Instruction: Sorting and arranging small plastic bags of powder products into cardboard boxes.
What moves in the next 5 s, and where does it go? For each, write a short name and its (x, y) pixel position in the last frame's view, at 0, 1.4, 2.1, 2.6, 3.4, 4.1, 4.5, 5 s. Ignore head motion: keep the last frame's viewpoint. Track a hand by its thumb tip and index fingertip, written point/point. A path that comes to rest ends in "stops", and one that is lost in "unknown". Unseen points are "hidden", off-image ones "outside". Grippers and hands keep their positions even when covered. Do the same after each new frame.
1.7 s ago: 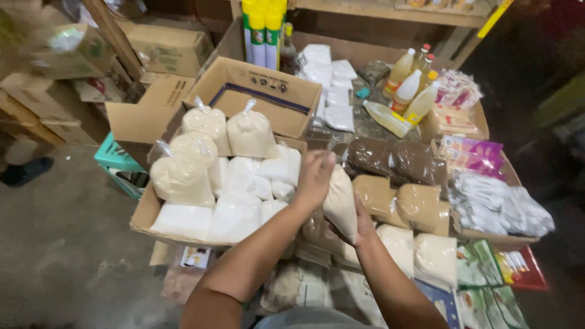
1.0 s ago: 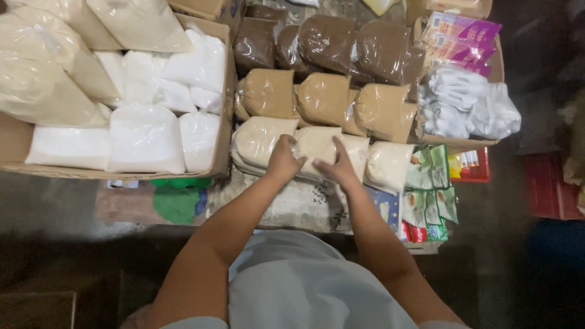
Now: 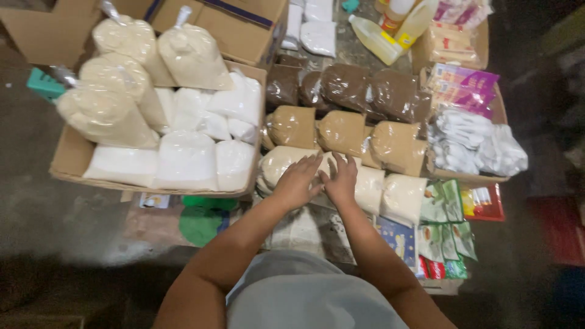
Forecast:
bag of cream powder: (324, 169) (331, 182) stops
bag of cream powder: (108, 116) (130, 124) (319, 180) (371, 214) (374, 192) (377, 190) (370, 191) (370, 191)
left hand: (320, 187)/(318, 156) (115, 108)/(136, 118) (308, 170)/(288, 141) (342, 209)/(341, 183) (323, 195)/(331, 176) (328, 207)/(328, 173) (247, 138)/(242, 117) (95, 158)/(58, 141)
right hand: (320, 173)/(335, 152) (195, 159)/(194, 135) (337, 176)/(321, 170) (387, 210)/(386, 200) (349, 195)/(374, 170) (353, 187)/(368, 168) (291, 165)/(298, 143) (233, 158)/(259, 131)

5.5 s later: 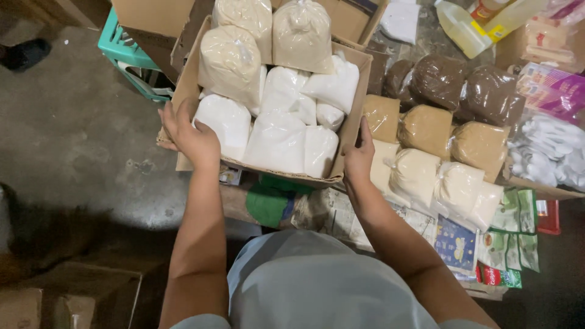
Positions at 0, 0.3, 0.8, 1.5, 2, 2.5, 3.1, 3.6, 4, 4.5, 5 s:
bag of cream powder: (230, 66) (230, 66) (230, 66) (230, 66) (235, 67) (292, 119) (450, 228) (482, 205) (475, 194) (492, 194) (487, 195)
cardboard box of powder bags: (267, 108) (262, 105) (267, 105) (262, 106) (249, 103) stops
left hand: (198, 124)/(188, 102) (182, 112)/(165, 92) (170, 130)/(167, 112) (201, 108)/(175, 86) (227, 38)/(233, 43) (259, 53)/(277, 92) (467, 189)/(460, 171) (454, 209)/(477, 179) (451, 205)/(468, 174) (471, 210)/(484, 167) (471, 211)/(480, 165)
right hand: (345, 148)/(362, 117) (330, 150)/(353, 115) (329, 150)/(350, 114) (334, 147)/(353, 111) (335, 145)/(349, 118) (356, 148)/(359, 123) (490, 234)/(472, 218) (516, 207)/(510, 194) (487, 194)/(520, 175) (484, 190)/(498, 168) (486, 191)/(493, 170)

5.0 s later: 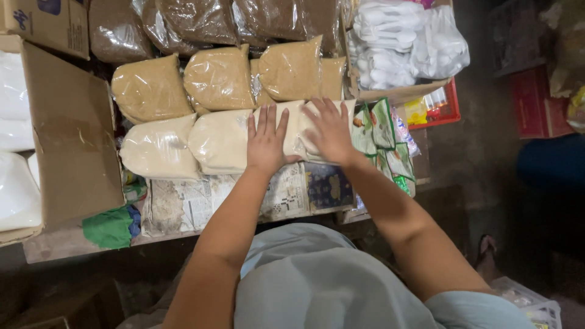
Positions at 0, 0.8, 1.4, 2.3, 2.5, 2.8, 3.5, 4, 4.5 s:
bag of cream powder: outside outside outside outside outside outside outside (79, 84) (197, 135)
left hand: (298, 162)/(285, 109) (293, 160)/(280, 111) (254, 170)/(227, 128) (135, 172)/(89, 148) (35, 163)/outside outside outside outside (172, 141)/(142, 115)
right hand: (305, 134)/(304, 107) (318, 134)/(338, 99) (339, 116)/(336, 110) (202, 111)/(202, 81) (89, 147)/(73, 111) (23, 162)/outside (73, 156)/(70, 125) (92, 146)/(126, 101) (186, 136)/(201, 116)

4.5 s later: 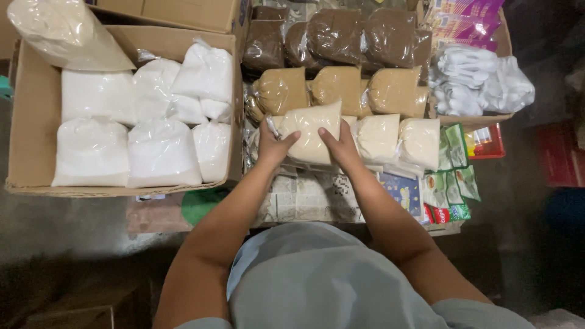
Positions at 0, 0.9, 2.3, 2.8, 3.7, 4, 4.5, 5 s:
bag of cream powder: (311, 133) (344, 131) (304, 128) stops
bag of cream powder: (66, 35) (66, 35) (66, 35) (66, 35) (124, 22) (267, 116) (360, 165) (361, 127)
left hand: (299, 133)/(272, 112) (334, 138)/(309, 113) (295, 132)/(262, 108) (146, 35)/(123, 16) outside (220, 22)/(240, 56) (331, 147)/(322, 120) (334, 142)/(326, 114)
right hand: (320, 129)/(326, 116) (346, 143)/(371, 122) (304, 149)/(323, 120) (220, 121)/(219, 92) (213, 118)/(213, 92) (306, 101)/(262, 89) (378, 162)/(371, 154) (363, 133)/(387, 101)

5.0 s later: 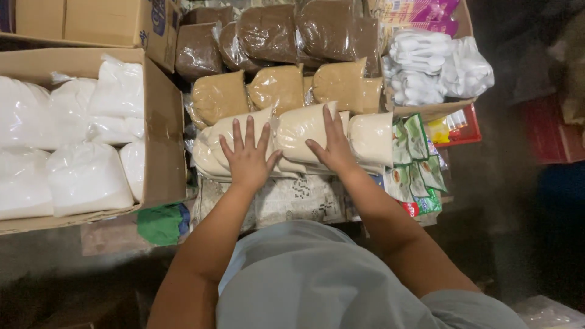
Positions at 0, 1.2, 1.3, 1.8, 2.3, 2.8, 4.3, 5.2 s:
bag of white powder: (88, 178) (88, 178) (88, 178) (105, 171) (103, 170) outside (353, 181) (350, 180)
left hand: (280, 153)/(267, 125) (166, 145)/(156, 126) (119, 140)/(103, 124) (93, 140)/(78, 137) (93, 135)/(85, 139) outside (343, 212)/(344, 187) (346, 202)/(353, 184)
right hand: (306, 141)/(328, 105) (190, 164)/(184, 142) (172, 174)/(162, 151) (125, 183)/(111, 166) (134, 182)/(121, 165) (125, 187)/(130, 139) (365, 175)/(388, 163) (356, 180)/(367, 164)

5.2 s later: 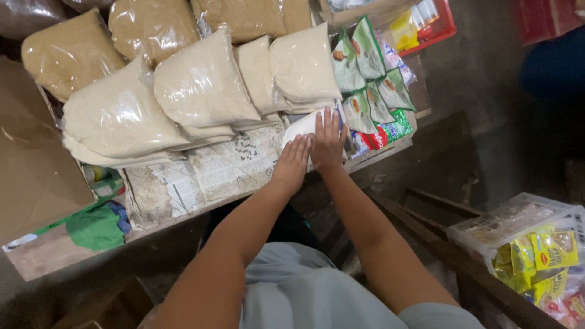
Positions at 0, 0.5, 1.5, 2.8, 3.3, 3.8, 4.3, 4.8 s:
bag of white powder: (309, 131) (314, 131) (333, 121) stops
bag of white powder: outside outside outside outside (3, 206) (268, 164) (265, 140) (274, 141)
left hand: (302, 162)/(308, 140) (294, 161)/(301, 138) outside outside outside (209, 176)/(213, 172) (270, 182)/(254, 151) (265, 175)/(258, 139)
right hand: (309, 134)/(320, 112) (313, 128)/(316, 112) (48, 213)/(40, 209) outside (55, 243)/(60, 151) (262, 166)/(268, 152) (271, 135)/(276, 118) (276, 171)/(274, 136)

